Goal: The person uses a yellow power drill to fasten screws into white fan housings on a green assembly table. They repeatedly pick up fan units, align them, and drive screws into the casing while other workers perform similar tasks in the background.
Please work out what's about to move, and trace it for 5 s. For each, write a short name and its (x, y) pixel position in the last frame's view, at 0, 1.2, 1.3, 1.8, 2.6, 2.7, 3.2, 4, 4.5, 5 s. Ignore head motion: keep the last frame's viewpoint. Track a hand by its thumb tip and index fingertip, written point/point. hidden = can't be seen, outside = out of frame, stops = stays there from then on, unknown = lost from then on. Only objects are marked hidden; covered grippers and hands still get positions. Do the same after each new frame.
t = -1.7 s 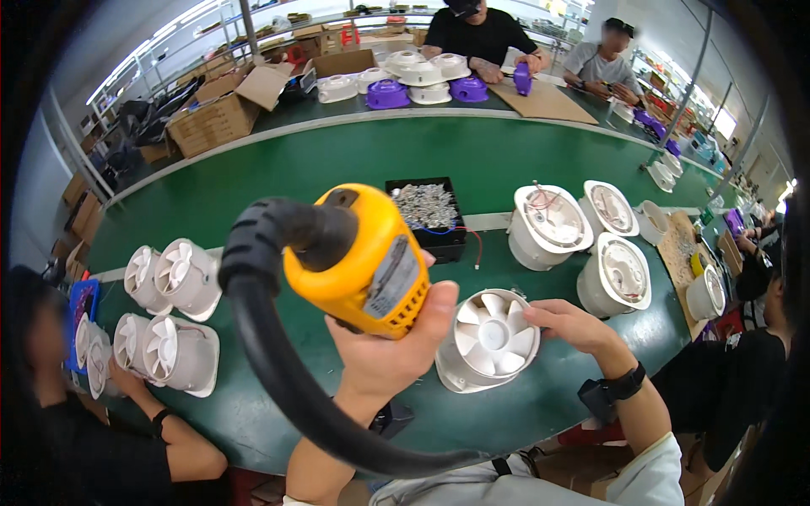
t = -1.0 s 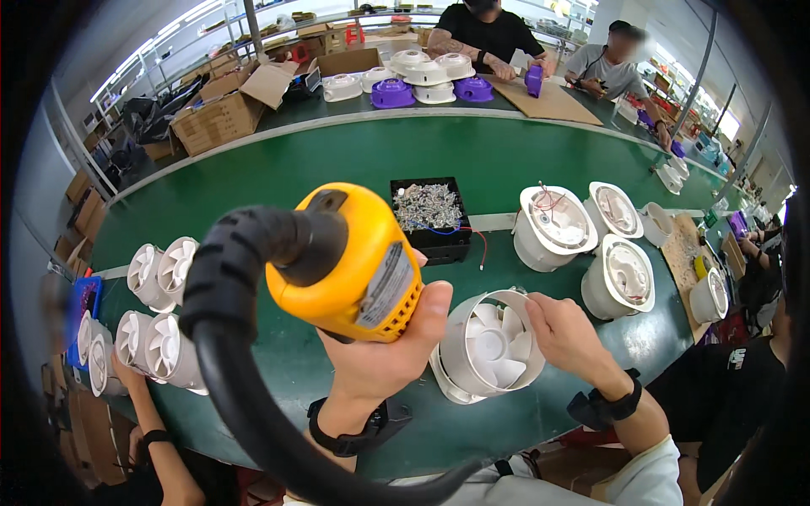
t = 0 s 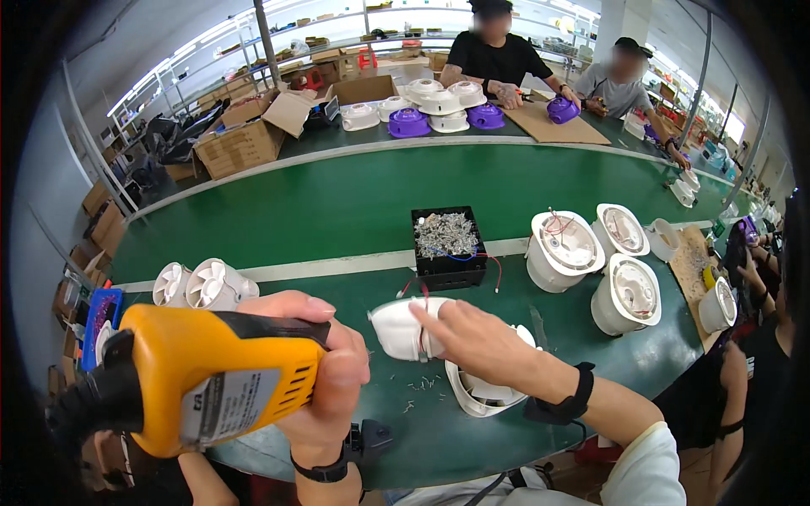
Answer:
yellow power drill: (221, 376) (278, 343) (400, 316) (469, 331) (450, 328) (448, 326) (476, 340) (447, 400) (436, 400) (454, 376)
white fan housing: (489, 377) (510, 366) (504, 367) (515, 366) (509, 365) (513, 364) (529, 376) (716, 271) (671, 270) (668, 270)
left hand: (339, 351)/(300, 305) (376, 357)/(342, 313) (446, 354)/(417, 329) (475, 368)/(459, 334) (462, 363)/(450, 336) (459, 362)/(452, 329) (492, 372)/(481, 349) (412, 437)/(335, 357) (392, 438)/(329, 361) (404, 445)/(370, 351)
right hand: (447, 344)/(422, 303) (543, 346)/(541, 343) (540, 351)/(529, 357) (524, 344)/(506, 361) (530, 344)/(516, 358) (536, 345)/(521, 354) (555, 353)/(528, 347) (695, 298)/(742, 268) (653, 304)/(661, 271) (696, 266)/(694, 265)

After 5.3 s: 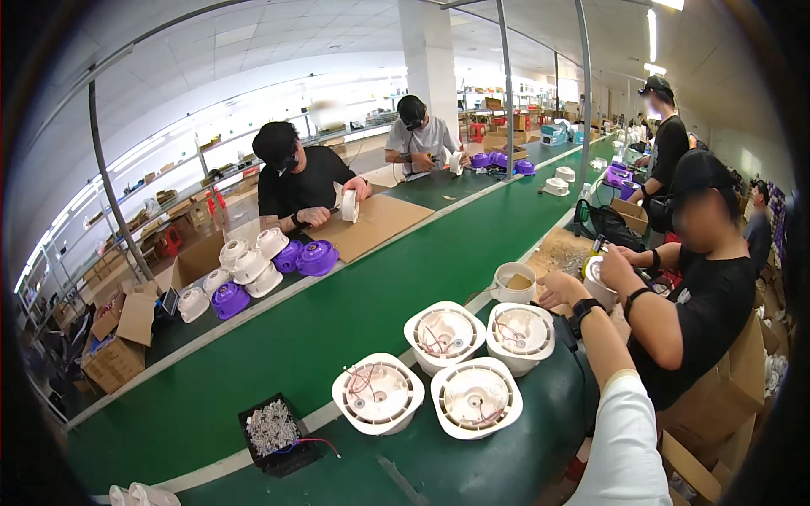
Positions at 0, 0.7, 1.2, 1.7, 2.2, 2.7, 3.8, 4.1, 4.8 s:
white fan housing: (152, 497) (152, 497) (152, 497) (152, 497) (155, 502) (187, 494) outside outside outside
white plastic ring: (514, 282) (486, 262) stops
right hand: (538, 279)/(544, 290) (510, 273)/(502, 264) outside outside outside outside outside outside outside

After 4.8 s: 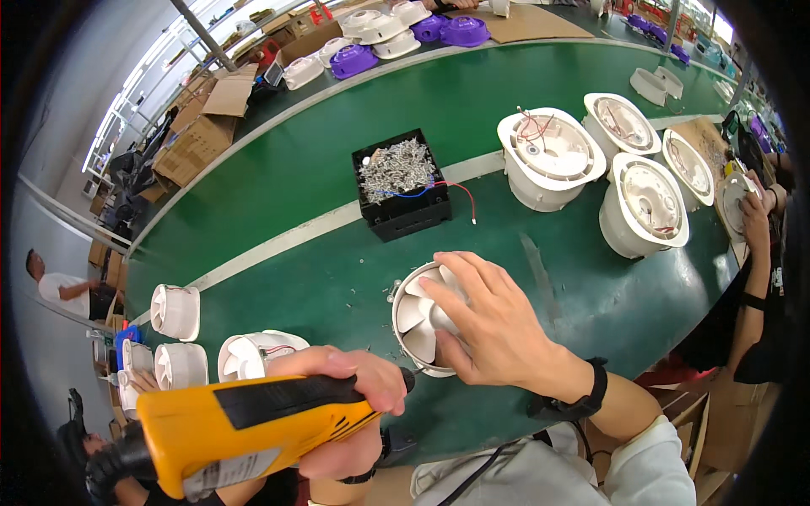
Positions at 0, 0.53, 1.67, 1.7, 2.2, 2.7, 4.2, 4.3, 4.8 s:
yellow power drill: (259, 424) (291, 441) (243, 381) (244, 384) (257, 461) (219, 452) (334, 452) (329, 464) (336, 409)
white fan housing: (437, 319) (442, 315) (453, 315) (452, 316) (444, 308) (469, 318) (471, 327) stops
left hand: (290, 488)/(329, 352) outside/(369, 365) (287, 426)/(297, 314) (280, 429)/(299, 319) (314, 476)/(284, 374) (246, 502)/(261, 379) (425, 504)/(416, 370) (431, 498)/(415, 364) (439, 456)/(426, 362)
right hand: (449, 334)/(436, 283) (450, 332)/(442, 289) (443, 331)/(455, 265) (442, 332)/(452, 264) (439, 324)/(445, 258) (477, 265)/(450, 245) (466, 272)/(442, 268) (466, 270)/(441, 267) (468, 265)/(446, 262)

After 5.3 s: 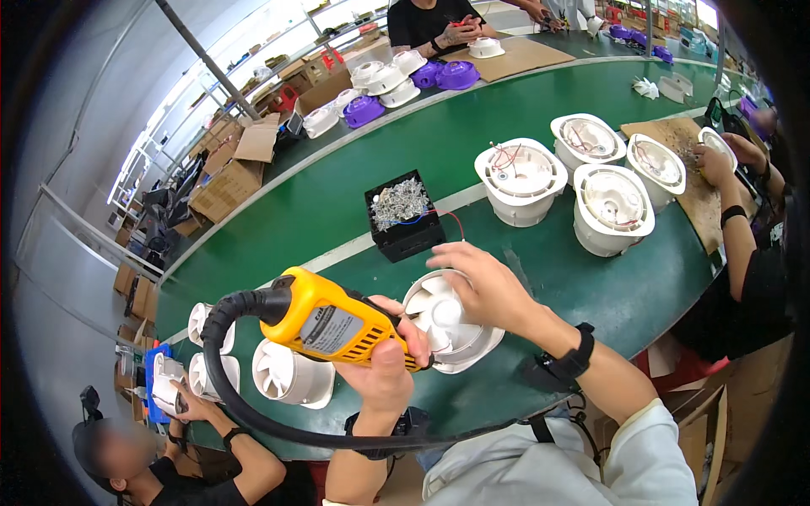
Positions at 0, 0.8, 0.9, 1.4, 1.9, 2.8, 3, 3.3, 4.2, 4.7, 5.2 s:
yellow power drill: (335, 324) (340, 379) (344, 376) (326, 326) (309, 308) (275, 331) (273, 346) (299, 379) (319, 355) (263, 342) (284, 392)
white fan housing: (451, 320) (456, 306) (456, 306) (449, 302) (448, 305) (445, 303) (451, 304) (446, 309) (453, 307) (458, 309) (442, 308)
left hand: (392, 348)/(392, 304) (390, 396)/(398, 328) (395, 394)/(397, 327) (369, 346)/(365, 293) (345, 315)/(345, 280) (291, 350)/(314, 293) (272, 388)/(314, 303) (308, 422)/(345, 331) (347, 402)/(380, 324) (254, 370)/(285, 298) (290, 433)/(322, 344)
right hand: (449, 285)/(439, 274) (432, 213)/(436, 218) (441, 195)/(449, 181) (464, 275)/(452, 264) (455, 296)/(435, 280) (468, 276)/(460, 262) (447, 275)/(436, 278) (462, 275)/(450, 276) (461, 278)/(451, 278) (466, 273)/(460, 268) (456, 267)/(446, 268)

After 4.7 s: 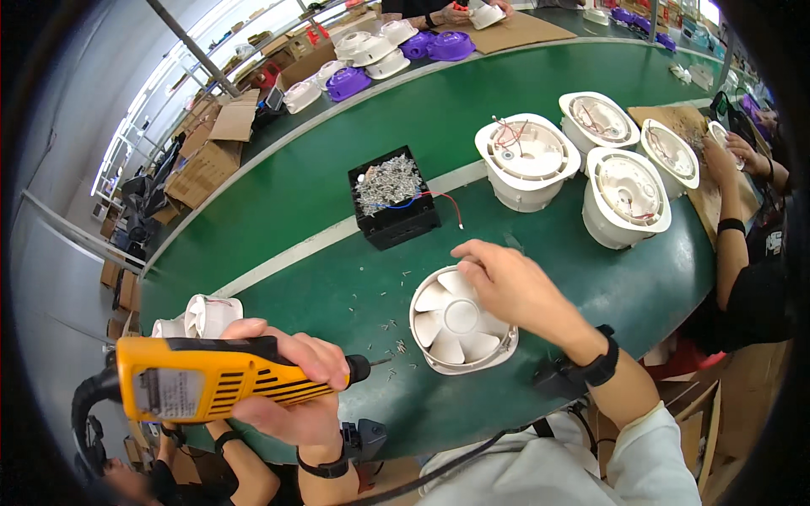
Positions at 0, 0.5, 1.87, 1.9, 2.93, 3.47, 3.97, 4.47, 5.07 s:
yellow power drill: (228, 377) (259, 446) (344, 397) (344, 397) (349, 281) (387, 281) (387, 279) (388, 279) (215, 394)
white fan housing: (463, 320) (445, 316) (456, 311) (456, 311) (447, 315) (445, 324) (452, 329) (453, 339) (466, 274)
left hand: (221, 417)/(251, 316) (273, 492)/(298, 379) (426, 421)/(429, 340) (433, 422)/(431, 340) (377, 308)/(357, 290) (399, 315)/(378, 294) (400, 315)/(380, 299) (403, 316)/(385, 301) (250, 367)/(225, 337)
right hand: (466, 267)/(458, 260) (454, 258)/(442, 258) (448, 259)/(423, 264) (448, 259)/(425, 264) (475, 274)/(490, 297) (456, 278)/(464, 307) (452, 277)/(470, 307) (448, 300)/(479, 316) (473, 330)/(451, 308)

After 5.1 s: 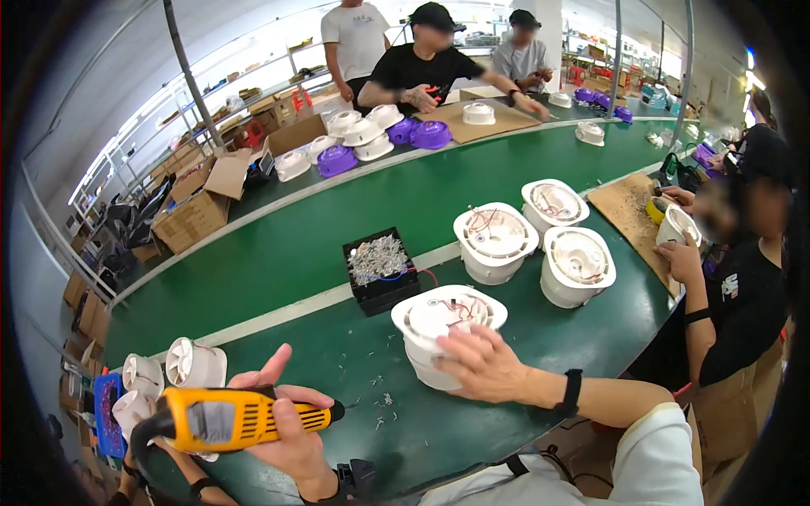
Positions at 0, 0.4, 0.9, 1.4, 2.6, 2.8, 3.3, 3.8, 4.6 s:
yellow power drill: (240, 419) (235, 434) (234, 436) (233, 434) (262, 448) (307, 440) (318, 438) (303, 444) (286, 465)
white fan housing: (448, 333) (451, 360) (445, 342) (456, 329) (456, 319) (456, 319) (456, 319) (456, 319) (465, 306)
left hand: (282, 395)/(253, 370) (257, 411)/(231, 381) (251, 414)/(226, 383) (249, 415)/(224, 383) (263, 452)/(245, 397) (308, 455)/(303, 397) (315, 445)/(309, 400) (314, 451)/(306, 408) outside/(277, 446)
right hand: (453, 379)/(438, 358) (476, 401)/(449, 364) (475, 384)/(453, 362) (476, 371)/(458, 348) (513, 349)/(505, 343) (507, 345)/(509, 318) (486, 361)/(493, 354) (497, 363)/(507, 349) (491, 313)/(483, 300)

